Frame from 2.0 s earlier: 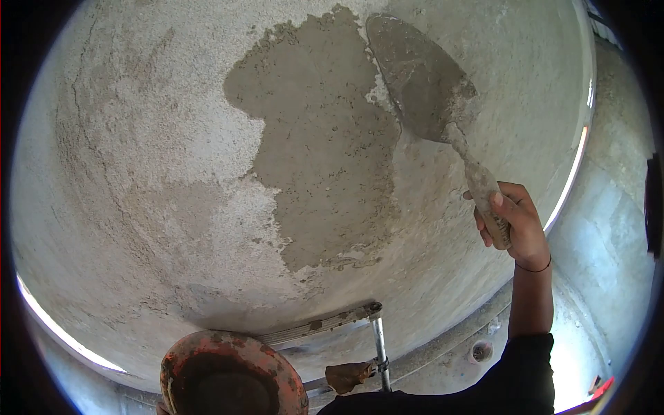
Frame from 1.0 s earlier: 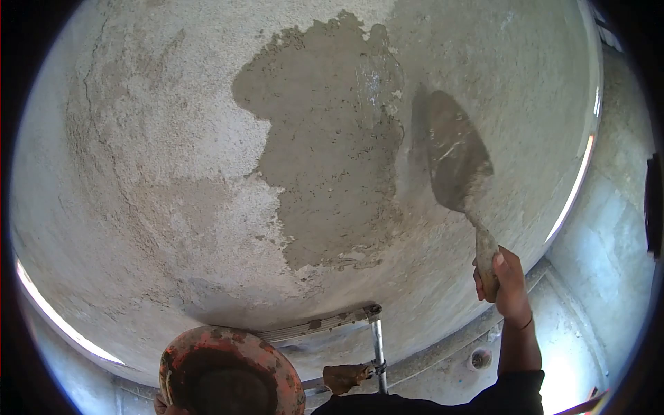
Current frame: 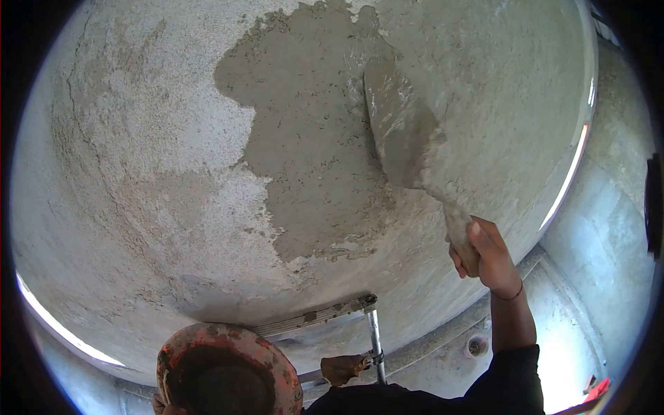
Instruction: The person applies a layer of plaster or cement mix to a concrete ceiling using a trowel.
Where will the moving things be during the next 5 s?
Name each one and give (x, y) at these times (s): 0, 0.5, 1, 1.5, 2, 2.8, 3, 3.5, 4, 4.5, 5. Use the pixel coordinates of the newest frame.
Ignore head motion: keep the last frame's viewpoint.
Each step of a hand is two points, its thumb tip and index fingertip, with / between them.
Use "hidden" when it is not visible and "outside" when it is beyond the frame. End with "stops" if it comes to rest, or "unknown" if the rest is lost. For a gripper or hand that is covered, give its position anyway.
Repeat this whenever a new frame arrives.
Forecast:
pointed steel trowel: (411, 156) (445, 172) (440, 155) (401, 144) (390, 143) (315, 217) (367, 184) (349, 205) (371, 201) (378, 200) (383, 201)
left hand: (176, 404)/(169, 408) (178, 397)/(172, 400) (176, 395)/(170, 397) (177, 402)/(172, 403) (175, 405)/(170, 404) (175, 404)/(170, 406) (176, 402)/(171, 405) (175, 403)/(167, 403) (174, 409)/(166, 394) (175, 406)/(167, 398) (179, 400)/(171, 391)
right hand: (477, 217)/(454, 242) (489, 238)/(465, 258) (476, 227)/(455, 242) (457, 216)/(421, 245) (444, 223)/(404, 255) (378, 289)/(364, 300) (403, 255)/(378, 266) (399, 268)/(382, 294) (411, 268)/(389, 289) (420, 268)/(395, 289) (424, 268)/(400, 291)

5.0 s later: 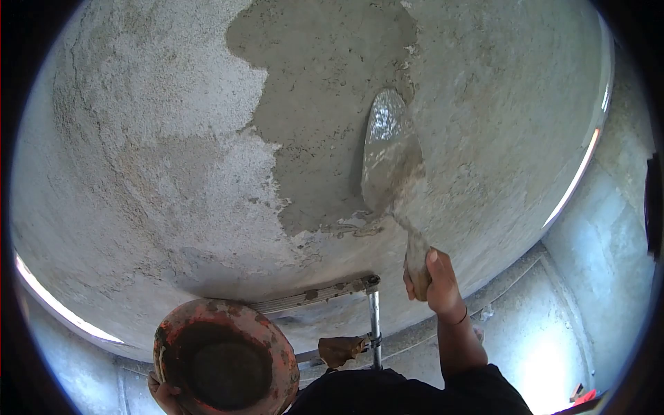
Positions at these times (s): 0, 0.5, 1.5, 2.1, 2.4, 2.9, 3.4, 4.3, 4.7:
pointed steel trowel: (394, 178) (402, 174) (389, 187) (360, 192) (302, 248) (244, 368) (243, 359) (261, 327) (264, 319)
orange mortar bucket: (226, 364) (226, 365) (226, 364) (225, 364) (217, 366) (208, 372) (206, 373) (216, 365) (223, 363)
left hand: (174, 378)/(167, 369) (174, 380)/(167, 369) (171, 390)/(163, 381) (172, 388)/(163, 380) (172, 388)/(166, 383) (177, 386)/(168, 387) (177, 386)/(168, 387) (174, 389)/(167, 382) (173, 389)/(164, 382)
right hand: (434, 250)/(406, 273) (434, 250)/(403, 272) (417, 259)/(393, 274) (391, 273)/(367, 285) (350, 304)/(346, 310) (288, 369)/(274, 354) (285, 362)/(275, 352) (320, 324)/(310, 300) (342, 312)/(331, 288)

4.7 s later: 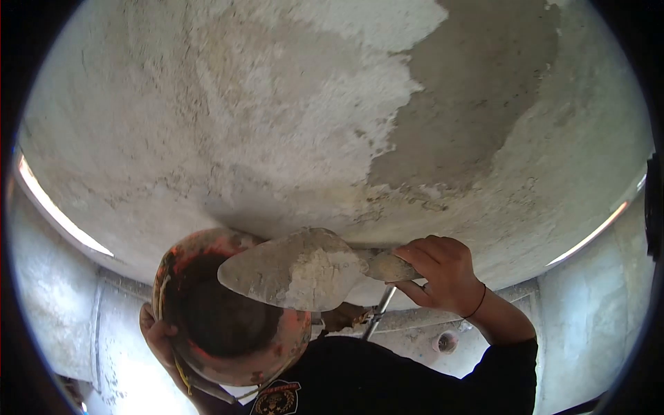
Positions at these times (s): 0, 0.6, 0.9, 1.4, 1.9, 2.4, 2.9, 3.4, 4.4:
pointed steel trowel: (311, 270) (432, 160) (491, 114) (499, 88) (475, 100) (423, 154) (408, 129) (462, 120) (377, 151)
right hand: (398, 282)/(399, 253) (496, 236)/(517, 204) (542, 218)/(559, 189) (550, 213)/(556, 191) (539, 194)/(518, 219) (489, 248)/(452, 264) (487, 215)/(441, 245) (491, 234)/(444, 237) (423, 254)/(389, 256)

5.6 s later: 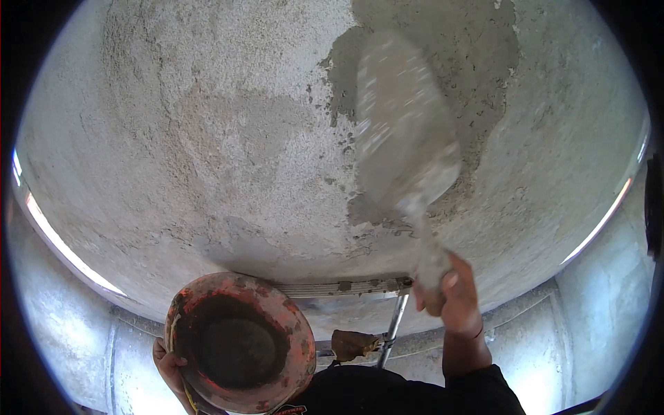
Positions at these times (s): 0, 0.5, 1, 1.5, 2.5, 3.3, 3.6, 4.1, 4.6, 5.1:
pointed steel trowel: (411, 154) (341, 206) (317, 243) (278, 354) (267, 341) (286, 331) (311, 301) (377, 218) (400, 175) (377, 218)
right hand: (449, 275)/(412, 269) (414, 290)/(387, 291) (385, 301)/(380, 304) (328, 359)/(319, 343) (309, 347)/(303, 333) (348, 338)/(345, 316) (382, 322)/(381, 296) (429, 292)/(441, 258) (455, 259)/(445, 264) (426, 286)/(407, 294)

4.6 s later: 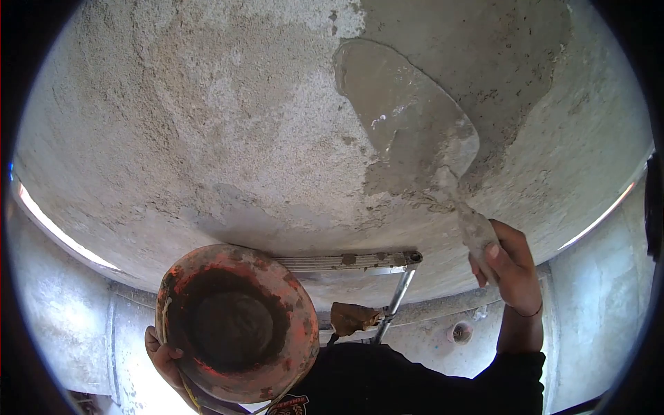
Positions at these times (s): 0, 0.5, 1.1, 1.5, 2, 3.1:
pointed steel trowel: (427, 140) (396, 189) (419, 167) (390, 201) (346, 182) (368, 187)
right hand: (487, 245)/(471, 247) (449, 271)/(423, 276) (450, 266)/(422, 263) (439, 292)/(407, 292) (410, 272)/(385, 273) (419, 269)/(398, 271)

